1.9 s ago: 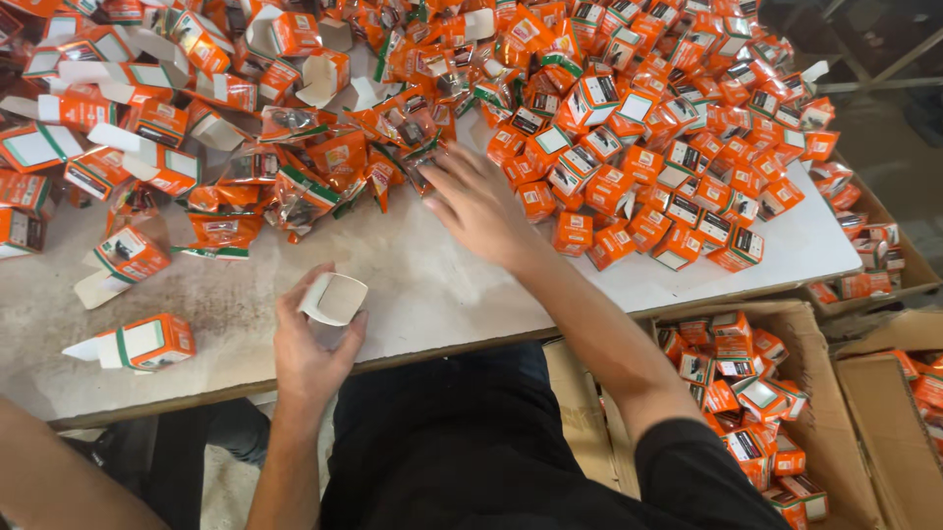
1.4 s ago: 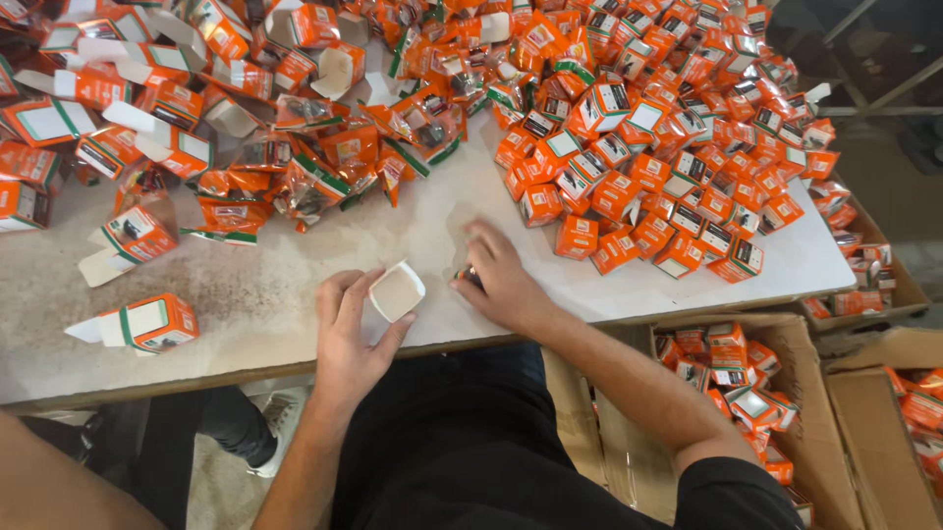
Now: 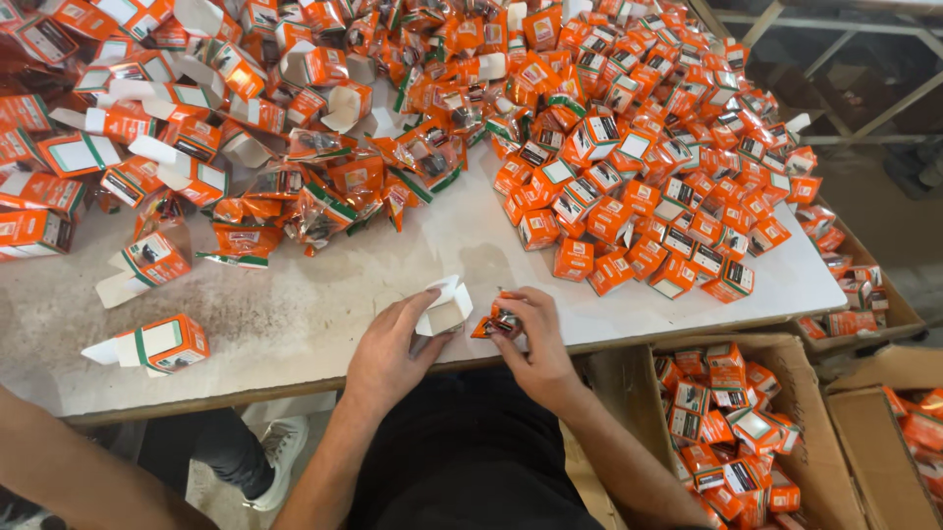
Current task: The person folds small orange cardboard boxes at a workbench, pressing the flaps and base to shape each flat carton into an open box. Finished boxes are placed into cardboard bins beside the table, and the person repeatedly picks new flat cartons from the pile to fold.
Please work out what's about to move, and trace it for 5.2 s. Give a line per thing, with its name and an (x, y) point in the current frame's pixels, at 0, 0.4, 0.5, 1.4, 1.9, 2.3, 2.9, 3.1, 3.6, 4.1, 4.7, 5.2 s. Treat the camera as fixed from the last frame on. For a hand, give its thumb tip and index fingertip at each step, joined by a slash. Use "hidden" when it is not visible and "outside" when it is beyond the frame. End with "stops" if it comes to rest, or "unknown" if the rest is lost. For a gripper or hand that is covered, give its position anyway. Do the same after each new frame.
small orange cardboard box: (443, 309) (446, 313) (455, 320) (451, 309) (451, 311) (450, 320) (450, 317) (466, 322) (554, 289) stops
small orange cardboard box: (169, 343) (169, 343) (169, 343) (169, 343) (169, 343) (169, 343) (169, 343) (169, 343) (280, 311) (361, 305) (404, 292) (451, 327)
orange and green plastic packet: (498, 321) (450, 310) (458, 320) (448, 319) hidden hidden hidden hidden hidden hidden hidden hidden
orange and green plastic packet: (398, 199) (398, 199) (398, 199) (398, 199) (398, 199) (398, 199) (398, 199) (398, 199) (398, 199) (409, 252) (470, 338) (504, 338)
left hand: (446, 336)/(434, 291) (449, 340)/(443, 289) (448, 340)/(443, 296) (446, 337)/(434, 300) (451, 340)/(448, 313) (447, 344)/(441, 324) (442, 340)/(439, 336) (421, 357)/(421, 328) (300, 325)/(271, 291) (380, 326)/(362, 311) (412, 317)/(385, 292) (450, 358)/(432, 329)
right hand: (496, 336)/(503, 298) (453, 332)/(453, 294) (470, 341)/(459, 294) (455, 334)/(455, 300) (464, 335)/(457, 305) (459, 329)/(454, 306) (461, 346)/(450, 322) (478, 349)/(470, 324) (528, 312)/(528, 284) (411, 265)/(408, 232) (470, 362)/(460, 320) (490, 321)/(483, 324)

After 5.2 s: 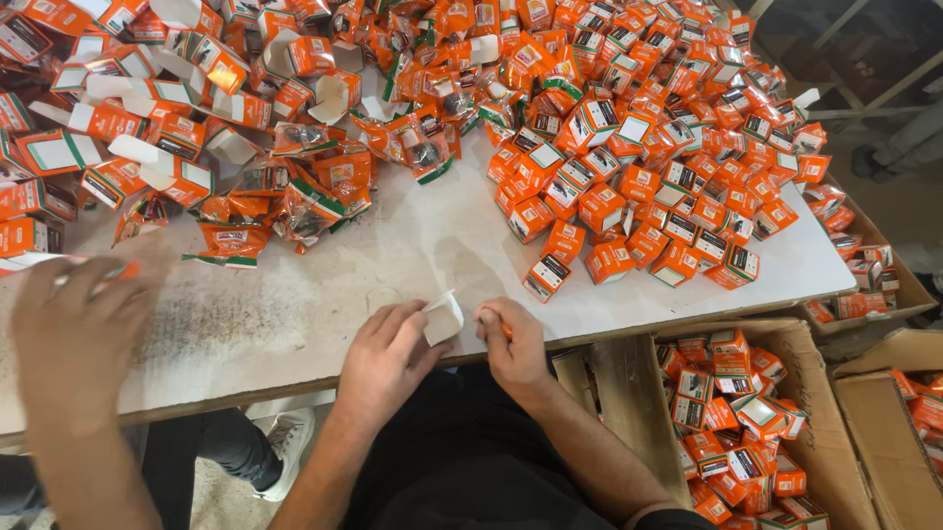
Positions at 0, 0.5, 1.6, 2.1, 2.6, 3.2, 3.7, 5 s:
orange and green plastic packet: (498, 328) (487, 309) (441, 311) (444, 311) hidden hidden hidden hidden
left hand: (443, 350)/(422, 321) (424, 342)/(419, 334) (447, 333)/(430, 287) (447, 343)/(435, 308) (440, 338)/(431, 312) (438, 339)/(439, 316) (439, 339)/(438, 320) (446, 345)/(440, 318)
right hand: (483, 312)/(476, 315) (472, 300)/(476, 291) (467, 329)/(443, 299) (444, 324)/(443, 302) (445, 339)/(441, 305) (454, 329)/(454, 288) (447, 331)/(447, 293) (454, 332)/(452, 313)

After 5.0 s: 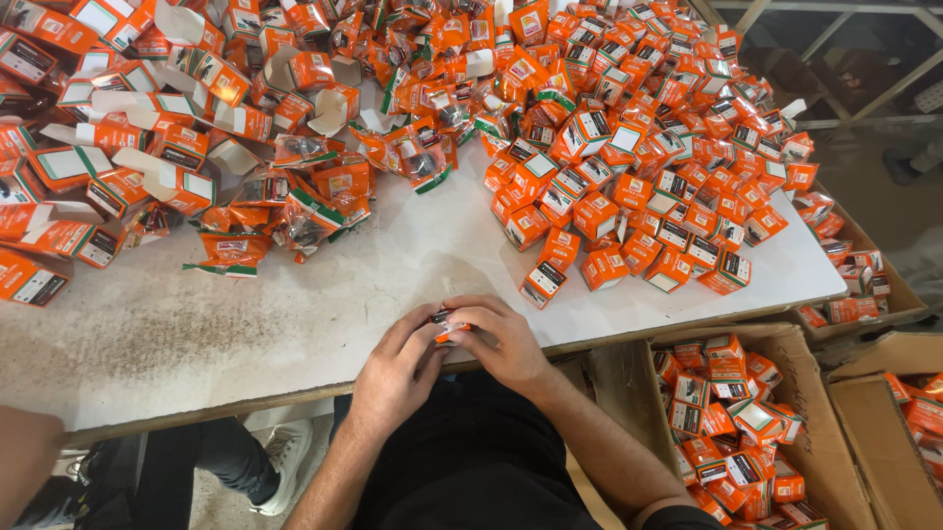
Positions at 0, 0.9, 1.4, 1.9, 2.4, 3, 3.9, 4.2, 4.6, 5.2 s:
small orange cardboard box: (448, 327) (528, 246) stops
small orange cardboard box: (233, 156) (233, 156) (233, 156) (235, 157) (354, 236) (431, 319) (434, 307) (434, 311) (433, 315) (433, 305)
orange and green plastic packet: (306, 219) (306, 219) (425, 297) (438, 335) (457, 355) (450, 339) (439, 311) (435, 308) (432, 319) (434, 311)
left hand: (445, 350)/(439, 324) (419, 317)/(411, 272) (417, 307)/(422, 254) (252, 121)/(265, 91) (361, 222)/(359, 210) (432, 335)/(408, 337) (437, 346)/(422, 305) (434, 345)/(424, 306) (442, 338)/(426, 314) (433, 338)/(431, 310)
right hand: (453, 337)/(451, 319) (523, 262)/(533, 238) (442, 331)/(441, 276) (426, 363)/(435, 324) (440, 338)/(438, 327) (451, 305)/(452, 286) (437, 334)/(440, 310) (454, 340)/(440, 311) (449, 333)/(435, 313) (449, 334)/(452, 293)

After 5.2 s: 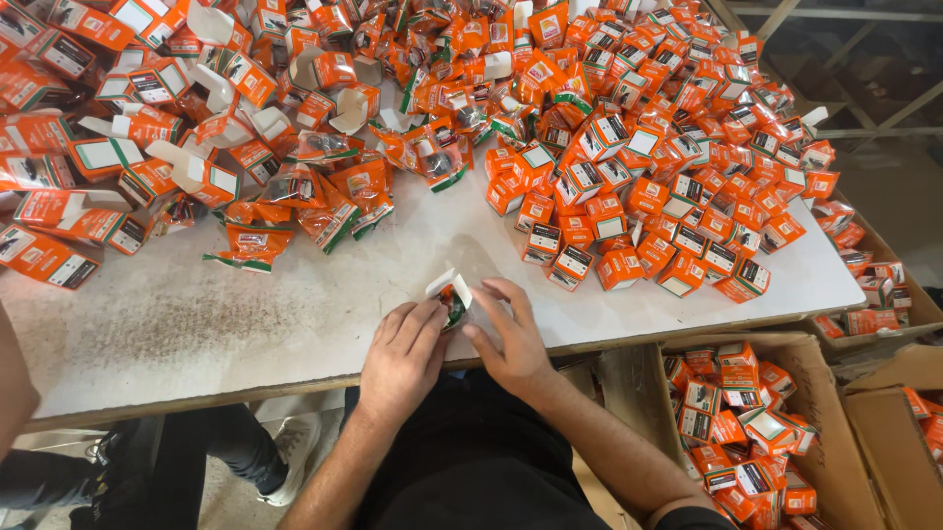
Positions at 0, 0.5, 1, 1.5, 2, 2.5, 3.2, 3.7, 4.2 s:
small orange cardboard box: (448, 302) (449, 302) (449, 315) (453, 318) (449, 317) (510, 226) stops
small orange cardboard box: (354, 109) (354, 109) (354, 109) (354, 109) (354, 109) (354, 109) (371, 82) (431, 103) (442, 315)
orange and green plastic packet: (329, 219) (329, 219) (329, 219) (329, 219) (329, 219) (324, 207) (462, 302) (523, 309) (487, 319)
orange and green plastic packet: (364, 190) (364, 190) (364, 190) (364, 190) (364, 190) (368, 184) (400, 255) stops
left hand: (447, 334)/(446, 306) (448, 339)/(446, 318) (437, 338)/(422, 319) (440, 341)/(428, 306) (440, 341)/(439, 325) (401, 208)/(391, 170) (420, 73)/(407, 49) (419, 108)/(422, 63) (428, 355)/(437, 329)
right hand: (463, 330)/(467, 290) (459, 311)/(460, 284) (452, 334)/(443, 300) (452, 339)/(449, 308) (465, 336)/(450, 313) (496, 257)/(500, 226) (446, 332)/(452, 302) (511, 298)/(509, 287) (465, 304)/(467, 291)

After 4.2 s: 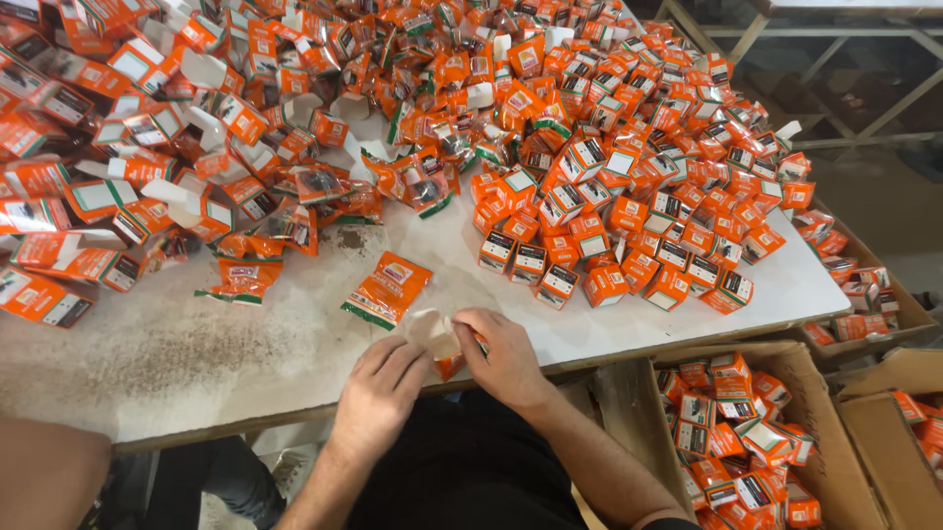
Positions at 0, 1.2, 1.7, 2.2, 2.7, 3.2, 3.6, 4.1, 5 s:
orange and green plastic packet: (479, 342) (441, 339) (441, 343) hidden hidden hidden hidden hidden hidden
orange and green plastic packet: (387, 290) (387, 290) (387, 290) (387, 290) (387, 290) (387, 290) (387, 290) (387, 290) (434, 271)
left hand: (420, 381)/(428, 354) (444, 362)/(433, 317) (441, 365)/(434, 326) (441, 356)/(441, 328) (443, 361)/(436, 341) (437, 362)/(419, 341) (443, 360)/(425, 330) (443, 364)/(437, 343) (414, 329)/(419, 303)
right hand: (455, 328)/(457, 315) (447, 341)/(444, 331) (455, 362)/(448, 330) (453, 356)/(449, 322) (449, 340)/(451, 315) (445, 360)/(437, 329) (442, 352)/(436, 330) (448, 357)/(437, 334) (427, 331)/(422, 284)

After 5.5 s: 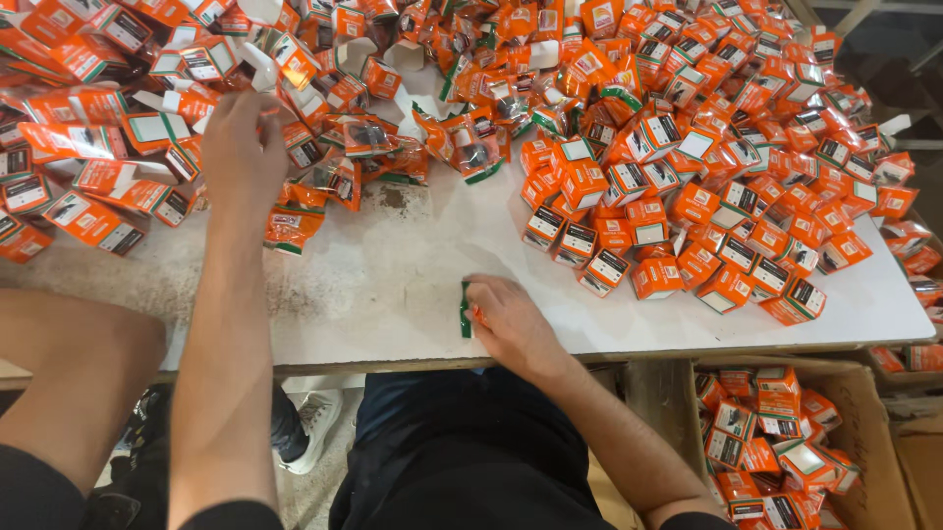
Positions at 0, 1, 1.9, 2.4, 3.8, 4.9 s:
small orange cardboard box: hidden (362, 122) (479, 308) (472, 308) (486, 311) (489, 313)
orange and green plastic packet: (471, 309) (509, 322) (512, 306) (500, 298) (484, 309) hidden
left hand: (281, 92)/(285, 69) (411, 113)/(362, 79) (482, 339)/(457, 326) (474, 332)/(473, 282) (476, 337)/(469, 306) (483, 333)/(466, 304)
right hand: (467, 316)/(467, 294) (507, 299)/(491, 290) (497, 288)/(501, 280) (493, 318)/(511, 285) (485, 337)/(485, 315) (495, 323)/(491, 301)

